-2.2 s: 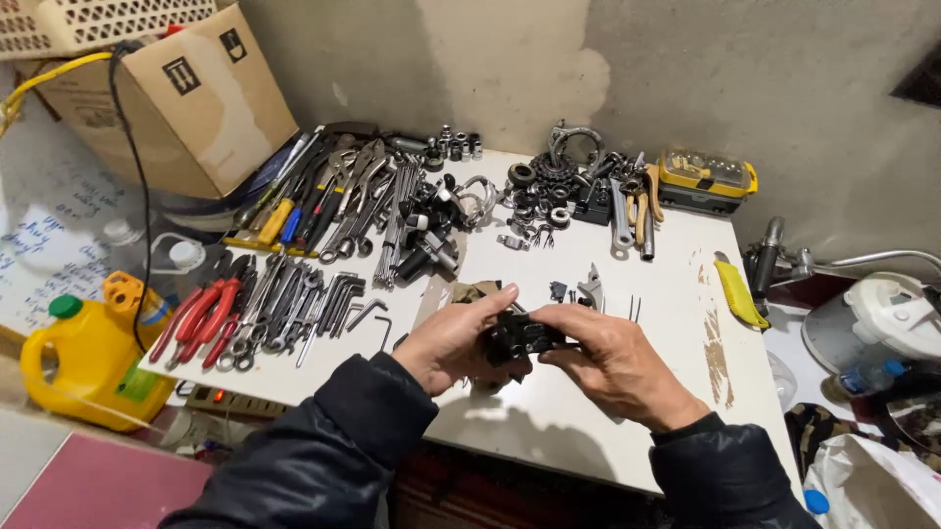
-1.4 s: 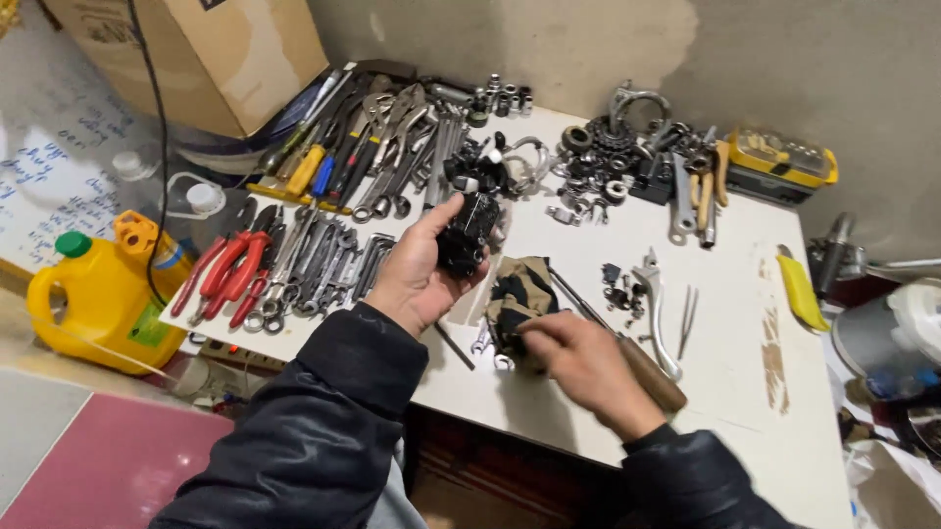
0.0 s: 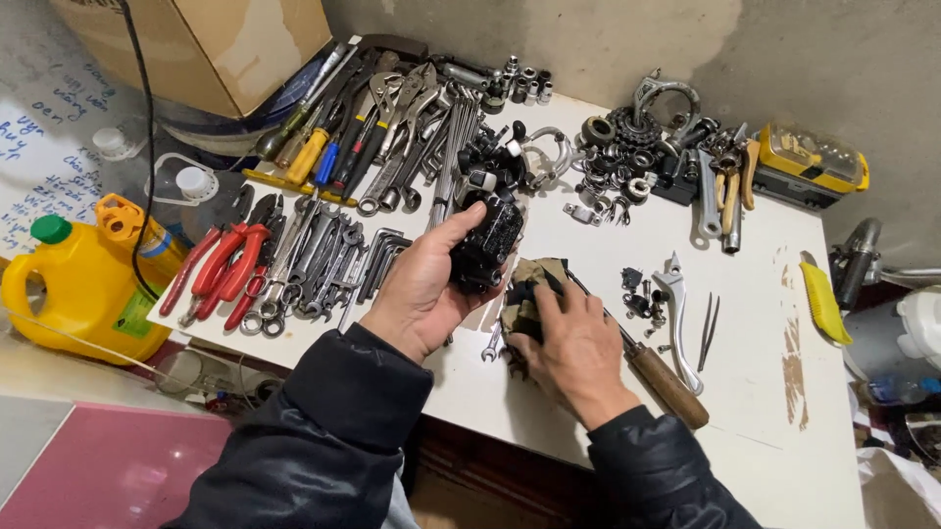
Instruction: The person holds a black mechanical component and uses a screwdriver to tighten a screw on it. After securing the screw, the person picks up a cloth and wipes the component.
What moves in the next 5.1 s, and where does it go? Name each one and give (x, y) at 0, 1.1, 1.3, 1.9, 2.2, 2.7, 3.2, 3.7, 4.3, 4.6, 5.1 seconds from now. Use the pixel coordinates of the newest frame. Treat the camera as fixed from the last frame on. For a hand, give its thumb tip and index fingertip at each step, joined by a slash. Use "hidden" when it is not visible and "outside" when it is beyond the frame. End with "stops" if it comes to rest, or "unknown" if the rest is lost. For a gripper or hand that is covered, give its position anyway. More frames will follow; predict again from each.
black mechanical component: (487, 242) (512, 254) (515, 262) (527, 275) (507, 263) (494, 259) (493, 259) (518, 271) (521, 276) (517, 269) (526, 272)
tan and black striped cloth: (532, 297) (786, 374) (759, 369) (787, 374) stops
wooden-handled screwdriver: (638, 354) (638, 354) (638, 354) (645, 349) (661, 348) (661, 348) (661, 348) (651, 355) (673, 361) (686, 359) (668, 371)
small silver open-end wrench: (526, 343) (526, 343) (526, 343) (526, 343) (526, 343) (495, 319) (494, 332) (493, 353) stops
small silver open-end wrench: hidden (538, 329) (538, 329) (538, 329) (538, 329) (492, 319) hidden hidden hidden hidden hidden
small silver open-end wrench: (496, 335) (496, 335) (496, 335) (496, 335) (496, 335) (474, 323) hidden hidden hidden hidden hidden
left hand: (485, 201)/(495, 225) (525, 222)/(528, 227) (529, 226)/(529, 233) (548, 232)/(536, 257) (524, 225)/(523, 236) (510, 221)/(518, 230) (511, 221)/(516, 232) (542, 225)/(539, 241) (548, 225)/(542, 244) (542, 222)/(541, 236) (551, 232)/(550, 248)
right hand: (519, 341)/(539, 295) (815, 362)/(837, 342) (774, 379)/(777, 352) (642, 394)/(648, 349) (594, 351)/(592, 389) (480, 346)/(499, 324) (467, 360)/(463, 322) (649, 387)/(671, 368) (661, 390)/(656, 365) (696, 405)/(670, 360) (678, 407)/(653, 370)

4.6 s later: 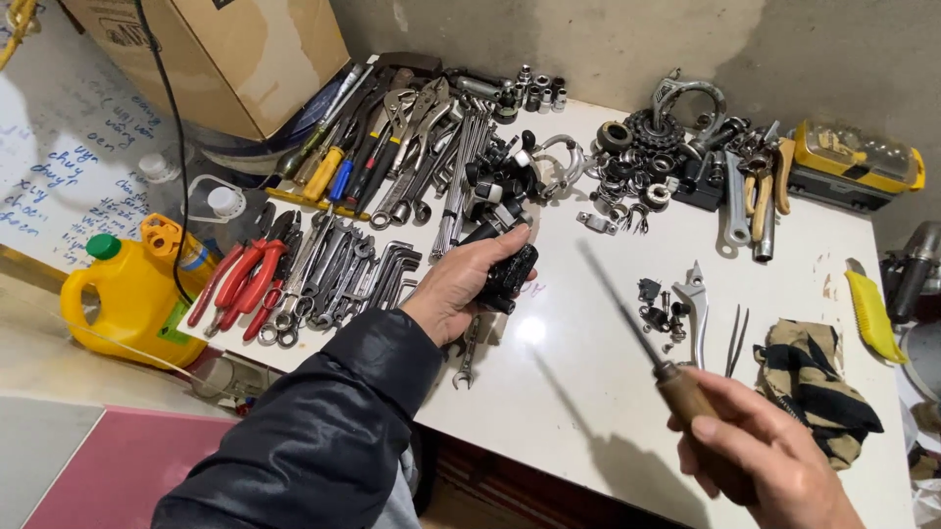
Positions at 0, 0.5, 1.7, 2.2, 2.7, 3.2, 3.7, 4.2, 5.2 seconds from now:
black mechanical component: (507, 278) (516, 281) (517, 283) (519, 271) (524, 275) (517, 308) (517, 312) (518, 302) (515, 287)
wooden-handled screwdriver: (666, 373) (648, 385) (647, 385) (658, 390) (668, 397) (672, 438) (677, 427) (685, 407) (676, 409)
left hand: (529, 230)/(534, 244) (538, 240)/(542, 256) (545, 246)/(509, 241) (537, 243)/(539, 241) (544, 250)/(544, 253) (548, 301)/(533, 306) (551, 301)/(536, 309) (552, 284)/(546, 291) (537, 249)/(531, 269)
right hand: (698, 424)/(676, 374) (680, 425)/(657, 384) (689, 431)/(657, 391) (708, 439)/(659, 405) (706, 451)/(667, 397) (703, 467)/(660, 429) (676, 467)/(673, 421) (718, 461)/(723, 388) (690, 467)/(693, 404)

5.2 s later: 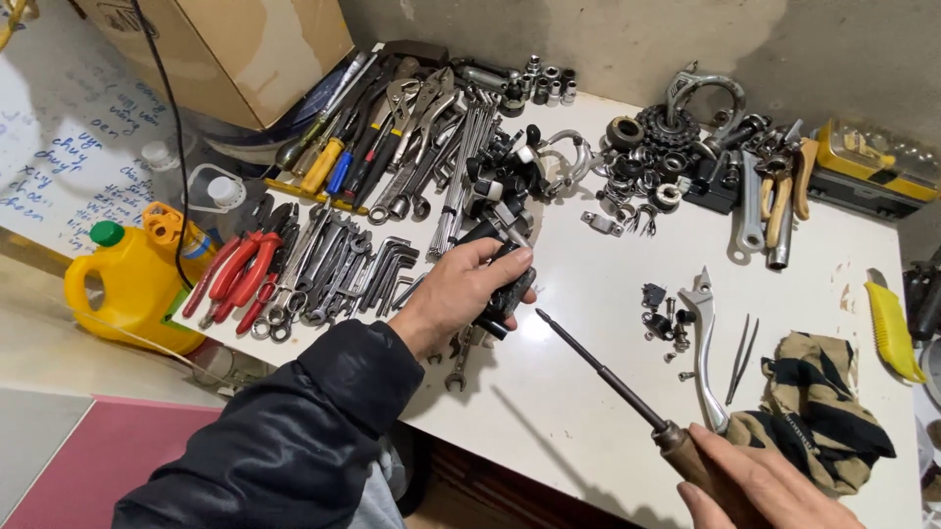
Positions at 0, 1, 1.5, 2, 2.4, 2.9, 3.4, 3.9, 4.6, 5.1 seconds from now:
wooden-handled screwdriver: (665, 432) (651, 435) (646, 443) (640, 464) (652, 444) (646, 440) (664, 425) (662, 428) (670, 414) (670, 421)
left hand: (530, 251)/(524, 272) (541, 255)/(524, 276) (546, 275)/(539, 281) (546, 274)/(534, 293) (547, 272)/(536, 288) (545, 263)/(530, 279) (551, 276)/(536, 287) (555, 288)/(541, 288) (555, 295)/(535, 277) (553, 293)/(502, 253)
right hand: (684, 485)/(690, 419) (675, 486)/(677, 426) (687, 498)/(671, 440) (667, 518)/(649, 454) (661, 479)/(678, 422) (703, 467)/(654, 440) (690, 452)/(681, 428) (701, 476)/(707, 429) (717, 462)/(683, 435) (703, 461)/(699, 422)

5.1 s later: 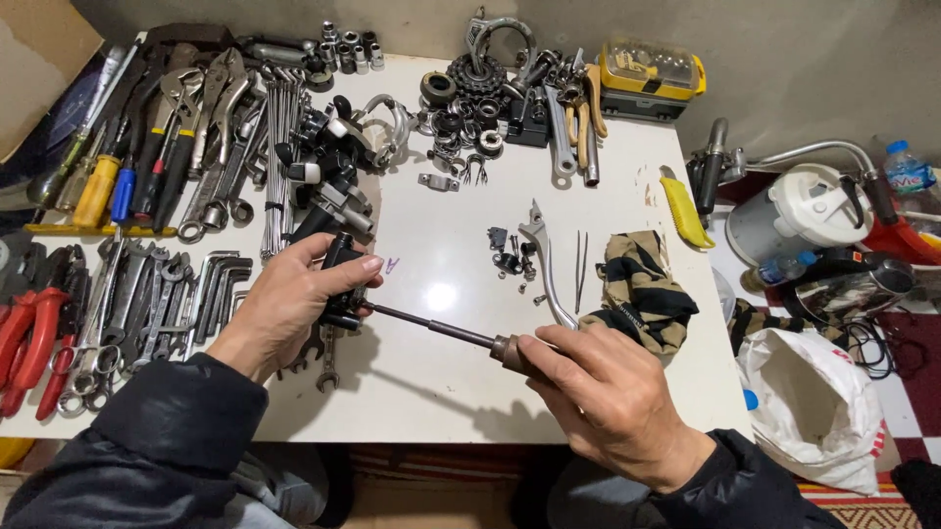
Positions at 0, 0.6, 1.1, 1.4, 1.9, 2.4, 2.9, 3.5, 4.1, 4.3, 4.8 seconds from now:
left hand: (376, 263)/(330, 237) (378, 258)/(373, 250) (378, 264)/(366, 251) (384, 290)/(372, 252) (374, 253)/(368, 262) (372, 247)/(365, 263) (366, 246)/(352, 265) (371, 247)/(356, 266) (364, 243)/(355, 261) stops
right hand: (534, 373)/(521, 341) (545, 379)/(523, 350) (539, 375)/(509, 353) (553, 376)/(508, 358) (535, 393)/(528, 347) (551, 389)/(533, 358) (529, 398)/(524, 349) (548, 375)/(536, 347) (550, 380)/(549, 334) (556, 350)/(536, 340) (555, 349)/(533, 348)

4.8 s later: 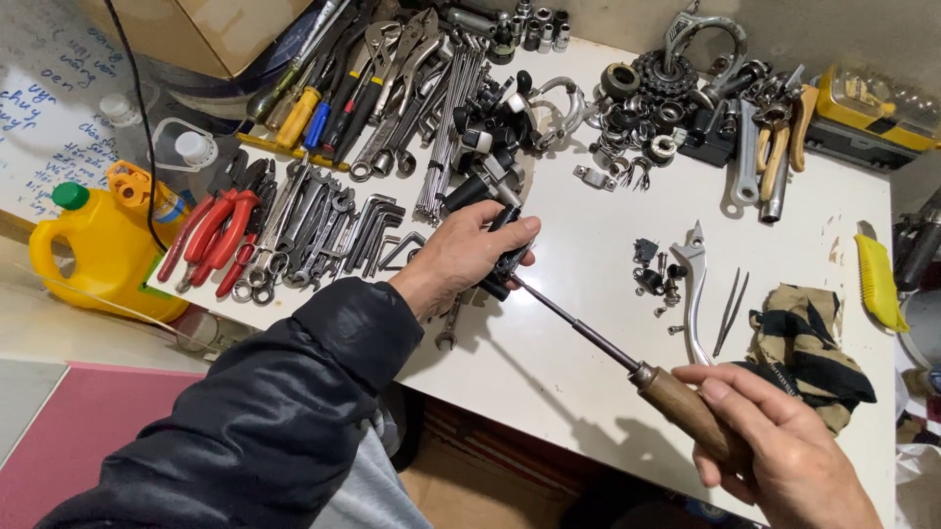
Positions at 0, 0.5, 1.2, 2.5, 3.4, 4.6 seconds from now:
right hand: (704, 386)/(672, 376) (705, 388)/(674, 380) (708, 403)/(711, 361) (677, 402)/(649, 420) (667, 416)/(678, 372) (713, 387)/(680, 372)

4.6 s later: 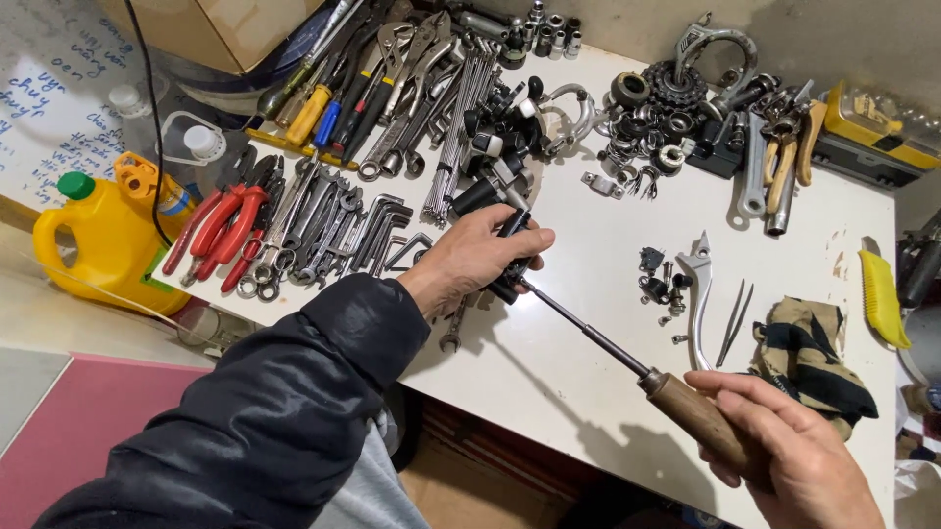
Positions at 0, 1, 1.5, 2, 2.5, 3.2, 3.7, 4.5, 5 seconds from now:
wooden-handled screwdriver: (651, 381) (658, 371) (653, 357) (652, 353) (641, 361) (652, 363) (638, 376) (634, 386) (636, 391)
left hand: (550, 232)/(540, 239) (548, 227)/(536, 237) (541, 218)/(527, 230) (540, 217)/(527, 226) (536, 215)/(527, 223) (543, 221)/(532, 230) (539, 220)/(527, 232) (543, 226)/(532, 234) (548, 228)/(534, 238)
right hand: (718, 398)/(685, 381) (737, 381)/(718, 371) (710, 408)/(721, 368) (711, 411)/(720, 367) (697, 419)/(702, 377) (737, 375)/(705, 373) (695, 399)/(659, 423) (686, 402)/(652, 393) (682, 409)/(652, 395)

